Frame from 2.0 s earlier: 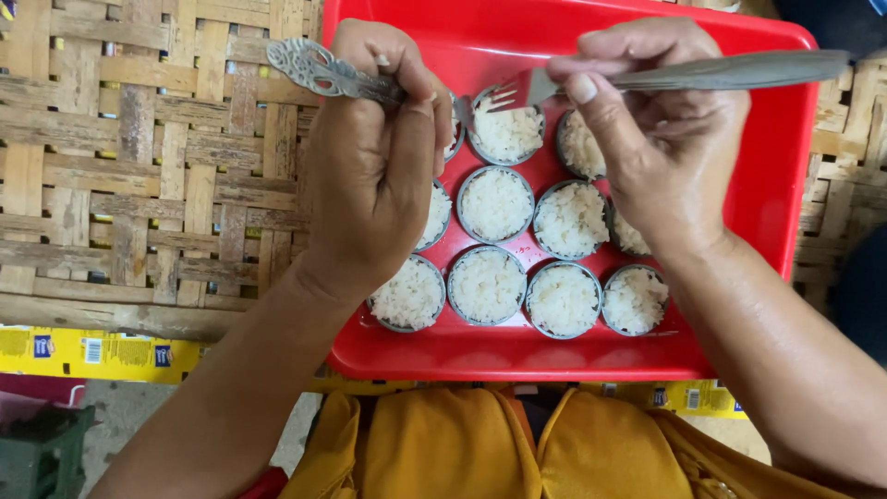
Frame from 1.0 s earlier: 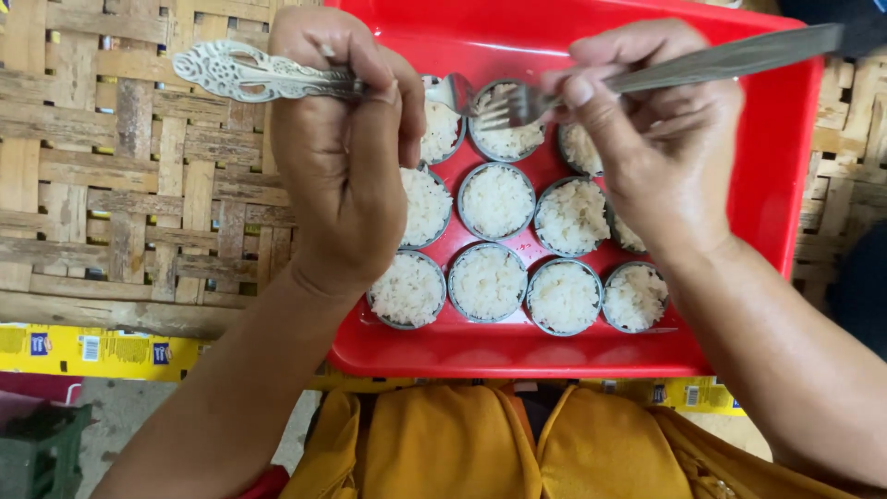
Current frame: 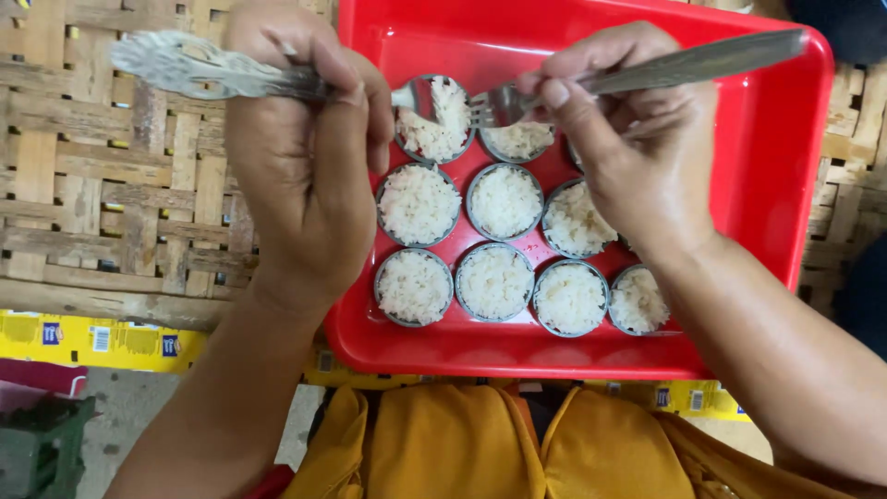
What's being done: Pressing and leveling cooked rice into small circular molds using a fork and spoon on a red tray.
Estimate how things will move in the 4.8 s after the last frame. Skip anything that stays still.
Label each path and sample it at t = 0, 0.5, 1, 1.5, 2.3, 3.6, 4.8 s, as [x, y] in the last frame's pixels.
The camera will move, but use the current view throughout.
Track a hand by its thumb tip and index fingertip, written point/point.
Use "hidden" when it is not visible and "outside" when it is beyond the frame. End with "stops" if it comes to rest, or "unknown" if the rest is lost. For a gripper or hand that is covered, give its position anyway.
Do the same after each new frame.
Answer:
ornate-handled silver fork: [298, 83] [254, 142] [262, 156] [267, 161] [299, 114] [294, 126] [235, 329]
slim-handled steel fork: [631, 79] [581, 109] [548, 100] [569, 86] outside [590, 37] [532, 230]
left hand: [341, 77]/[349, 79] [298, 133]/[298, 137] [301, 145]/[302, 157] [320, 152]/[314, 158] [338, 107]/[347, 115] [336, 118]/[334, 123] [276, 305]/[271, 318]
right hand: [546, 76]/[555, 69] [497, 126]/[501, 119] [474, 122]/[479, 112] [492, 115]/[502, 99] outside/[549, 16] [514, 54]/[519, 57] [476, 240]/[486, 236]

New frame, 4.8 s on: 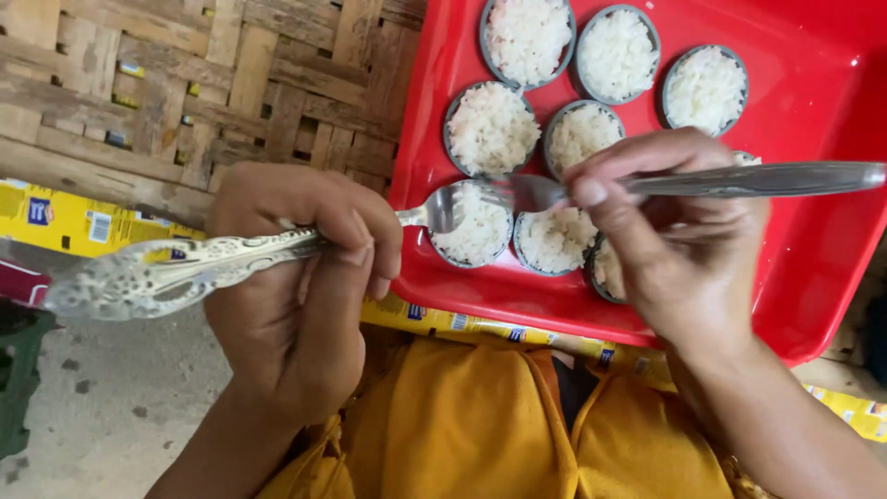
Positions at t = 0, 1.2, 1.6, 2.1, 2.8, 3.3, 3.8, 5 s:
ornate-handled silver fork: [291, 245] [305, 238] [280, 255] [292, 278] [357, 288] [360, 274] [347, 264] [443, 237]
slim-handled steel fork: [665, 186] [651, 189] [630, 196] [622, 218] [670, 227] [691, 216] [678, 227] [747, 217]
left hand: [350, 220]/[342, 238] [352, 223]/[346, 238] [334, 238]/[322, 251] [341, 257]/[335, 273] [400, 273]/[405, 292] [404, 262]/[405, 276] [388, 250]/[389, 265] [482, 227]/[484, 248]
right hand: [581, 182]/[597, 180] [578, 181]/[594, 187] [562, 201]/[575, 197] [547, 224]/[564, 222] [590, 223]/[598, 224] [625, 205]/[654, 207] [594, 234]/[615, 230] [686, 206]/[707, 209]

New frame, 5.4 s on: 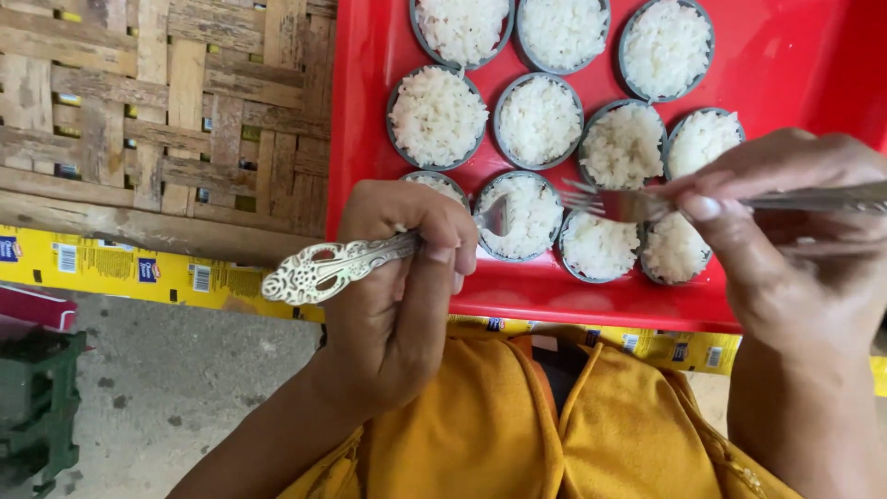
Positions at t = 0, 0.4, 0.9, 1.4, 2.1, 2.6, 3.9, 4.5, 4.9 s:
ornate-handled silver fork: [399, 247] [427, 254] [406, 250] [404, 261] [415, 259] [402, 262] [403, 273] [376, 272] [372, 273]
slim-handled steel fork: [741, 201] [716, 199] [709, 189] [718, 200] [694, 254] [686, 311] [705, 247] [689, 249] [680, 245]
left hand: [435, 236]/[442, 250] [465, 251]/[475, 257] [444, 238]/[446, 248] [444, 247]/[448, 260] [458, 250]/[461, 261] [441, 253]/[447, 265] [443, 267]/[452, 274] [413, 260]/[417, 268] [410, 259]/[415, 273]
right hand: [675, 202]/[697, 202] [623, 213]/[632, 204] [633, 203]/[633, 193] [641, 183]/[648, 198] [604, 251]/[639, 217] [592, 304]/[613, 276] [648, 237]/[667, 242] [618, 246]/[633, 248] [607, 245]/[617, 247]

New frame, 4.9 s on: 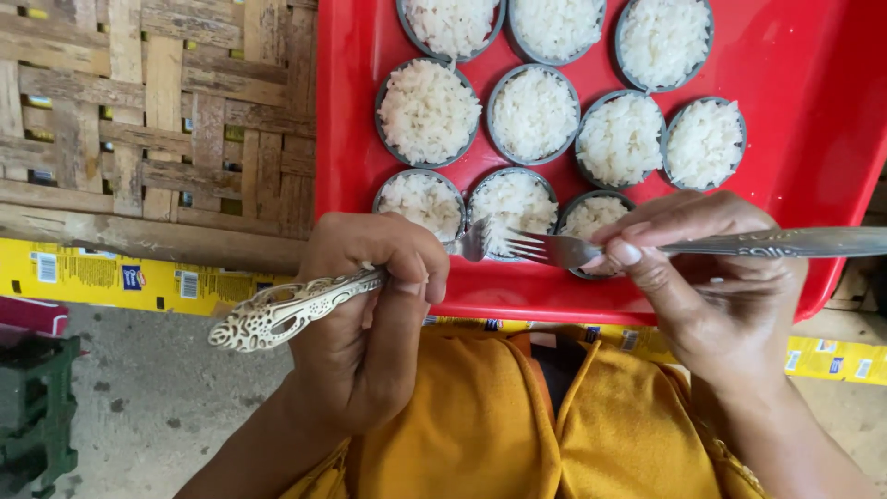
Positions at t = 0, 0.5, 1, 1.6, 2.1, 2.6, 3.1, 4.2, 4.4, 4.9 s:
ornate-handled silver fork: [363, 281] [325, 294] [346, 276] [361, 272] [411, 274] [481, 262] [477, 272] [479, 257] [480, 256] [517, 263]
slim-handled steel fork: [693, 245] [693, 246] [680, 232] [688, 218] [740, 244] [752, 267] [742, 260] [767, 199] [764, 211] [780, 216]
left hand: [403, 266]/[408, 281] [378, 262]/[377, 294] [390, 255]/[395, 272] [405, 257]/[404, 273] [464, 259]/[465, 280] [517, 259]/[526, 274] [513, 267]/[527, 285] [515, 251]/[525, 265] [520, 250]/[524, 265] [554, 261]/[562, 278]
right hand: [615, 244]/[625, 247] [627, 242]/[651, 244] [616, 229]/[651, 224] [629, 199]/[656, 206] [685, 241]/[712, 237] [684, 276]/[709, 262] [672, 265]/[700, 258] [702, 191]/[730, 187] [701, 202]/[720, 201] [726, 212]/[732, 212]

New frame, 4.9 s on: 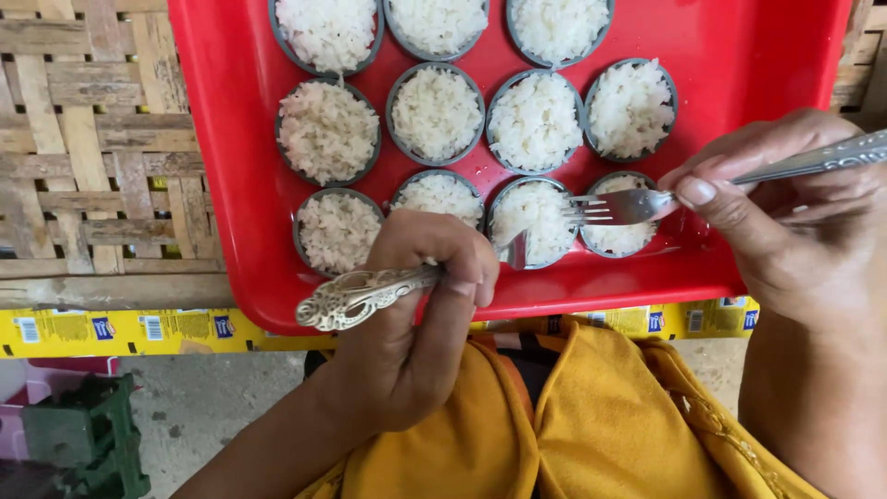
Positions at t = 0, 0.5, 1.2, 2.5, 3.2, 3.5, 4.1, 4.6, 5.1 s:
ornate-handled silver fork: [421, 277] [419, 281] [414, 280] [437, 284] [519, 241] [515, 237] [519, 237] [523, 227] [477, 230]
slim-handled steel fork: [735, 179] [752, 193] [724, 201] [714, 211] [825, 184] [827, 188] [796, 176] [803, 183] [769, 189]
left hand: [460, 270]/[469, 286] [456, 272]/[468, 289] [452, 272]/[461, 288] [476, 276]/[483, 295] [559, 237]/[571, 255] [555, 237]/[565, 248] [556, 237]/[566, 247] [559, 229]/[565, 241] [525, 218]/[528, 233]
right hand: [679, 182]/[685, 181] [708, 202]/[745, 183] [665, 221]/[681, 213] [665, 237]/[674, 217] [771, 164]/[796, 177] [779, 168]/[804, 181] [726, 164]/[748, 173] [750, 174]/[811, 172] [702, 175]/[721, 187]

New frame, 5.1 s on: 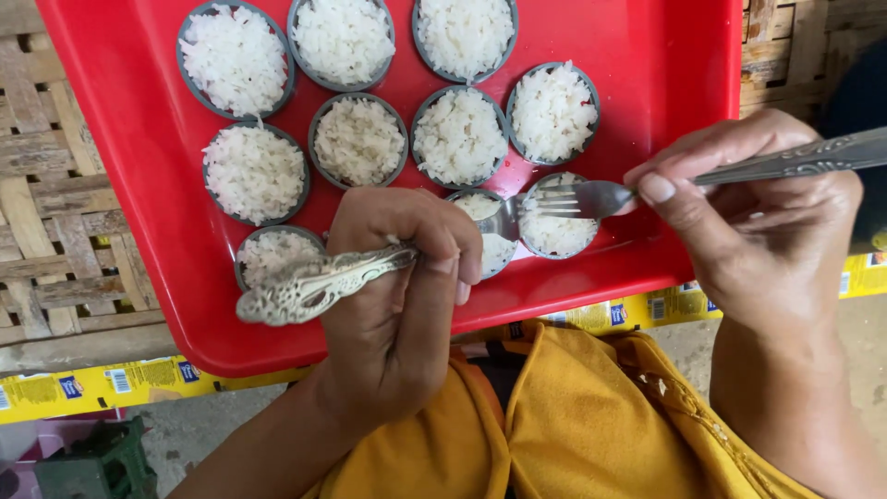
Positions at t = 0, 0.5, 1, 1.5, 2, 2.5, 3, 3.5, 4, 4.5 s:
ornate-handled silver fork: [391, 258] [439, 260] [421, 229] [528, 83] [509, 77] [491, 58] [485, 75] [485, 72] [490, 88] [493, 94]
slim-handled steel fork: [707, 177] [700, 196] [782, 102] [796, 78] [793, 77] [764, 91] [762, 91] [756, 98] [743, 95] [743, 127]
left hand: [441, 239]/[440, 256] [480, 253]/[489, 270] [487, 220]/[492, 238] [557, 99]/[576, 106] [550, 84]/[559, 95] [525, 70]/[533, 75] [518, 85]/[534, 102] [515, 86]/[536, 100] [532, 94]/[546, 110] [536, 101]/[550, 112]
right hand: [642, 170]/[662, 179] [619, 189]/[645, 194] [722, 76]/[783, 79] [730, 49]/[783, 63] [725, 51]/[763, 66] [687, 73]/[710, 85] [679, 75]/[713, 87] [684, 82]/[718, 90] [654, 85]/[688, 91] [656, 120]/[691, 130]

